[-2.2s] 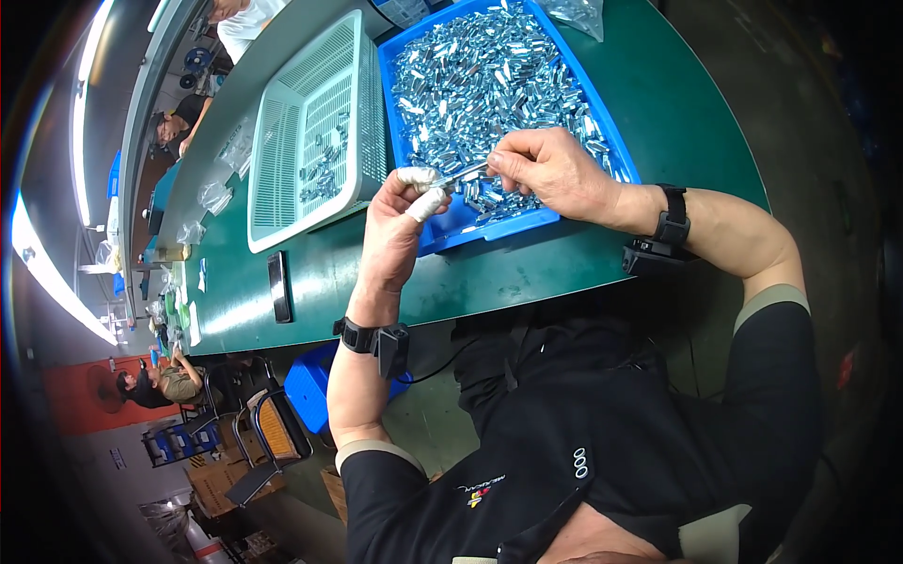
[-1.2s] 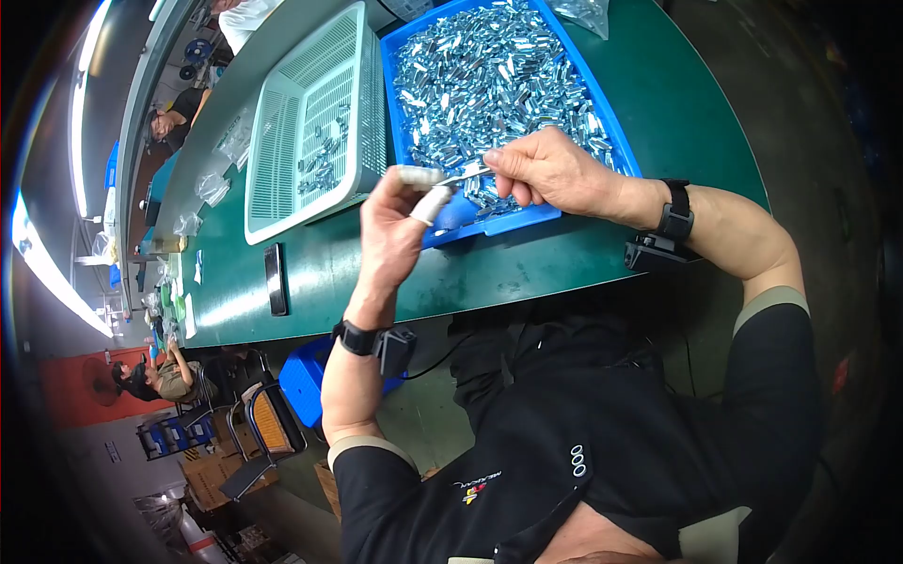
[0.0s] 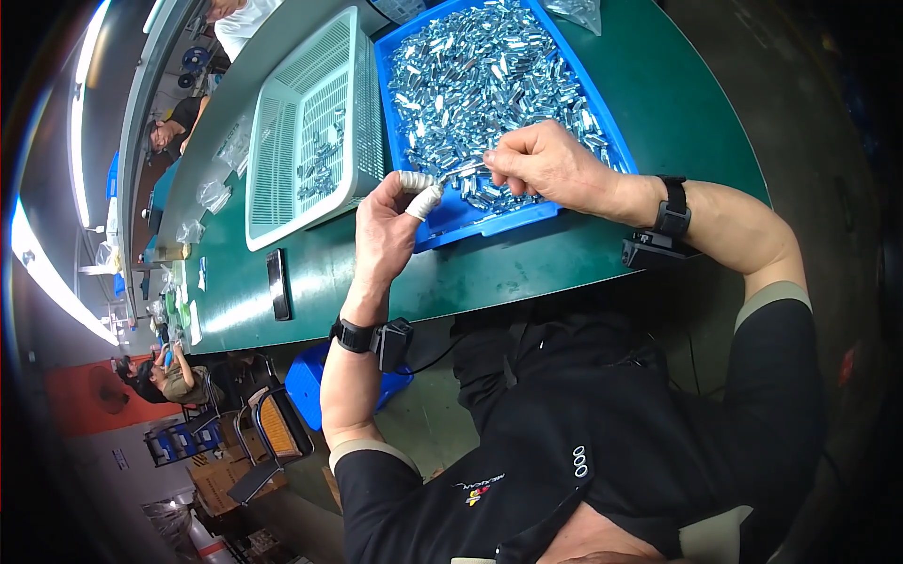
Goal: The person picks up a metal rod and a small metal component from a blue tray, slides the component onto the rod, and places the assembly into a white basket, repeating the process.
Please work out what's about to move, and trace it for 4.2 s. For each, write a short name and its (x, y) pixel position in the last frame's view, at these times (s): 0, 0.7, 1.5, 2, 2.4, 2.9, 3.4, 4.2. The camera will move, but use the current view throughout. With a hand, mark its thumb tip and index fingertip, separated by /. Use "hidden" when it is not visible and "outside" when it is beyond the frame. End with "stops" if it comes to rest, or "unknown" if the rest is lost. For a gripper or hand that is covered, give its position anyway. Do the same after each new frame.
thin metal rod: (464, 168) (471, 177) (457, 157) (460, 160) (459, 160) (464, 200) (472, 215) (481, 212)
small silver metal sleeve: (440, 179) (459, 181) hidden hidden hidden (454, 213) (455, 223) (472, 221)
left hand: (435, 194)/(431, 187) (459, 191)/(448, 182) (467, 234)/(451, 201) (473, 248)/(460, 218) (458, 244)/(449, 223) (463, 229)/(457, 204) (468, 239)/(462, 189) (472, 232)/(468, 216)
right hand: (484, 153)/(500, 185) (482, 163)/(501, 197) (479, 151)/(486, 178) (481, 154)/(488, 179) (481, 155)/(488, 178) (483, 192)/(502, 205) (491, 211)/(511, 213) (499, 210)/(516, 211)

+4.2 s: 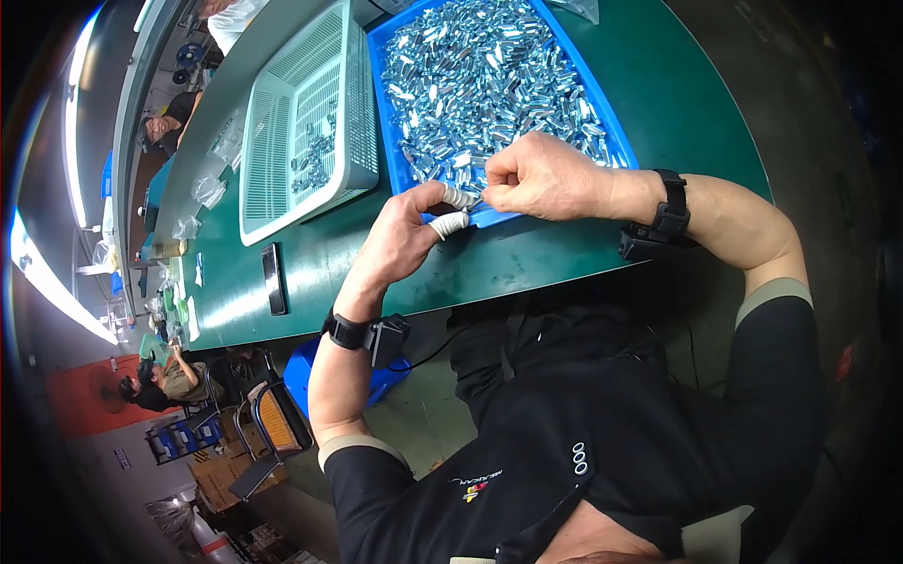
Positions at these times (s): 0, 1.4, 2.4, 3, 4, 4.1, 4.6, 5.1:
thin metal rod: (477, 203) (463, 163) (463, 166) (462, 197) (483, 204) (485, 208) (483, 166) (472, 171)
small silver metal sleeve: (467, 211) hidden hidden (422, 215) (480, 211) (481, 212) hidden hidden
left hand: (468, 224)/(464, 207) (471, 243)/(450, 214) (437, 248)/(438, 218) (419, 219)/(418, 204) (482, 216)/(472, 201) (483, 217)/(471, 202) (320, 151)/(303, 138) (435, 185)/(438, 173)
right hand: (495, 201)/(512, 201) (477, 136)/(496, 174) (476, 145)/(494, 176) (479, 185)/(496, 191) (482, 203)/(507, 207) (490, 205)/(503, 206) (501, 144)/(513, 164) (492, 150)/(506, 167)

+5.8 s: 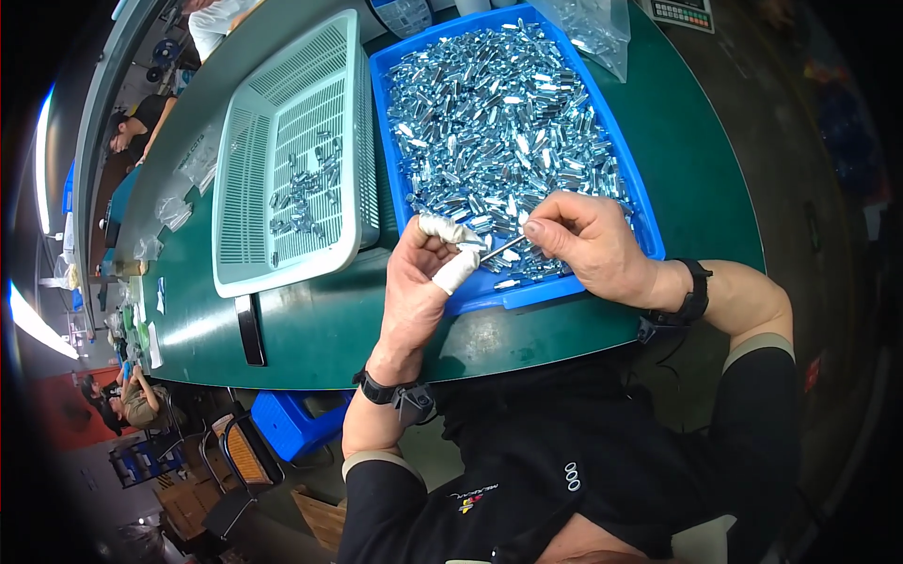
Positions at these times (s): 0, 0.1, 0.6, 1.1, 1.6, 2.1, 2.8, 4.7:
thin metal rod: (505, 247) (507, 242) (510, 245) (504, 241) (499, 235) (491, 235) (496, 256) (490, 243)
small silver metal sleeve: hidden hidden hidden hidden hidden (448, 240) (480, 261) hidden
left hand: (473, 258)/(454, 233) (473, 258)/(456, 235) (483, 263)/(474, 240) (446, 267)/(435, 247) (422, 248)/(434, 228) (442, 249)/(432, 238) (484, 267)/(476, 244) (449, 260)/(445, 242)
right hand: (528, 229)/(533, 238) (530, 225)/(533, 233) (528, 228)/(536, 249) (529, 226)/(534, 258) (527, 214)/(531, 248) (517, 226)/(524, 244) (518, 247)/(530, 260) (516, 232)/(523, 240)

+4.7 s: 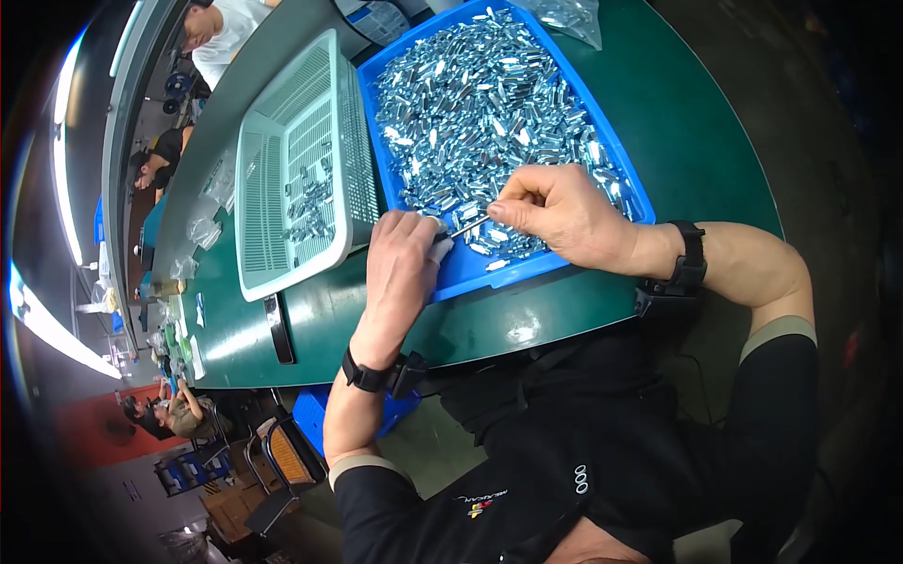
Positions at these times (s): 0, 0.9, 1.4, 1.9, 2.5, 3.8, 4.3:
thin metal rod: (471, 226) (475, 213) (470, 218) (474, 223) (482, 227) (477, 198) (524, 174)
small silver metal sleeve: hidden hidden hidden (450, 237) (470, 234) hidden hidden
left hand: (446, 247)/(439, 231) (386, 235)/(369, 221) (443, 241)/(451, 218) (448, 249)/(440, 232) (464, 246)/(455, 231) (417, 207)/(415, 174) (444, 201)/(435, 188)
right hand: (494, 211)/(506, 219) (498, 200)/(519, 227) (492, 201)/(514, 227) (497, 215)/(506, 220) (498, 221)/(507, 223) (502, 178)/(506, 210) (549, 157)/(555, 180)

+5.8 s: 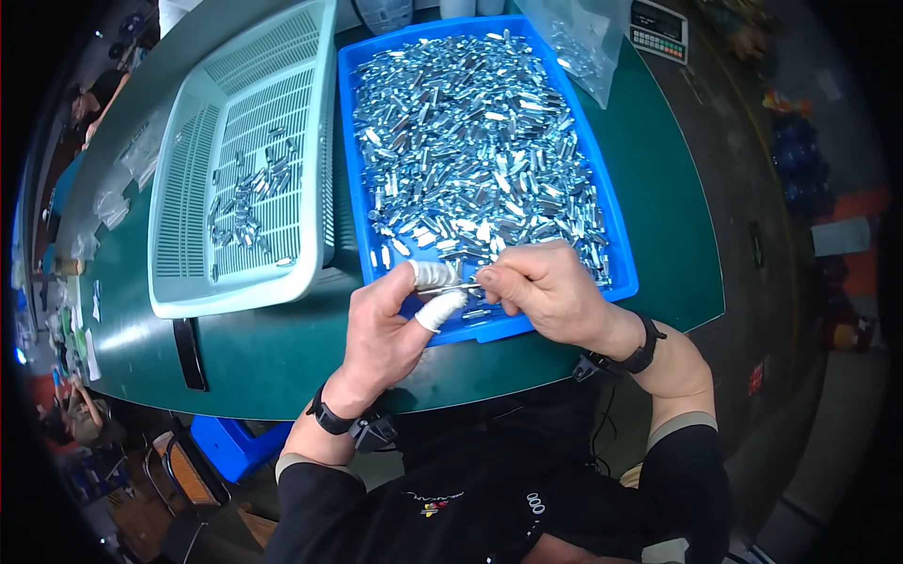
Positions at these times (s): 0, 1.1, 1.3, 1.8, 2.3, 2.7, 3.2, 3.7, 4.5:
thin metal rod: (463, 288) (459, 224) (457, 225) (456, 246) (457, 273) (461, 287) (461, 282) (478, 237) (467, 248)
small silver metal sleeve: hidden hidden hidden (406, 251) (426, 275) (444, 287) (444, 285) hidden hidden
left hand: (460, 300)/(446, 282) (396, 213)/(397, 198) (393, 213)/(391, 202) (398, 265)/(390, 249) (426, 282)/(417, 267) (443, 296)/(435, 281) (439, 295)/(430, 281) (321, 251)/(306, 216) (419, 261)/(408, 252)
right hand: (481, 275)/(494, 297) (496, 225)/(494, 234) (496, 226)/(495, 231) (489, 241)/(491, 244) (486, 260)/(492, 280) (473, 277)/(494, 309) (477, 278)/(488, 298) (516, 217)/(502, 252) (498, 231)/(504, 249)

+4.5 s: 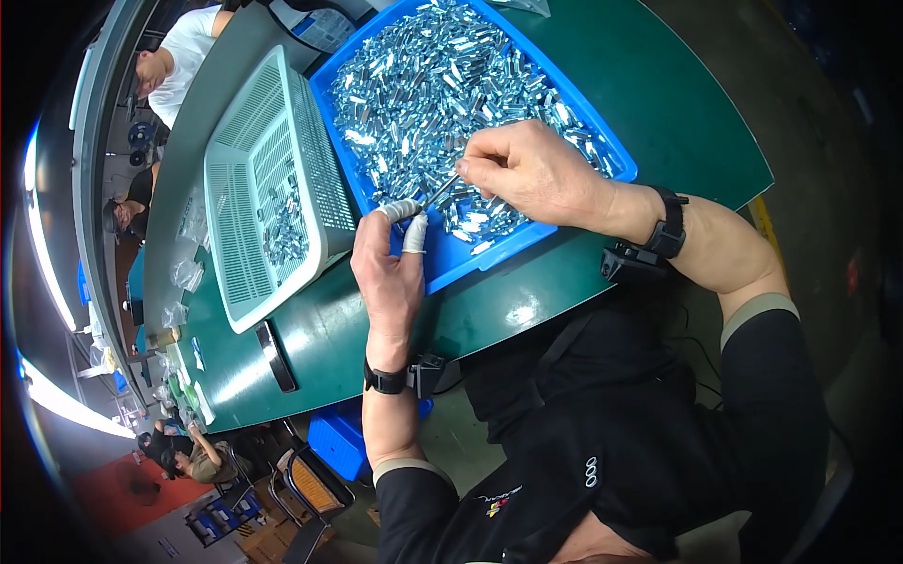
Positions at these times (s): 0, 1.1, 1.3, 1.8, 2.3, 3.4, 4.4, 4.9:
thin metal rod: (442, 190) (429, 212) (438, 224) (430, 196) (441, 176) (438, 191) (422, 206) (419, 186)
small silver metal sleeve: (422, 210) (417, 225) (430, 236) hidden hidden hidden hidden hidden
small silver metal sleeve: hidden hidden hidden hidden (411, 208) (423, 220) (404, 219) (315, 219)
left hand: (422, 219)/(409, 214) (420, 237)/(406, 225) (435, 240)/(419, 227) (352, 237)/(342, 212) (408, 222)/(402, 207) (427, 231)/(415, 207) (402, 230)/(390, 216) (317, 233)/(304, 216)
right hand: (460, 166)/(482, 181) (448, 202)/(451, 211) (448, 215)/(439, 212) (450, 160)/(450, 178) (453, 145)/(458, 162) (450, 156)/(442, 171) (439, 193)/(436, 202) (441, 152)/(450, 181)

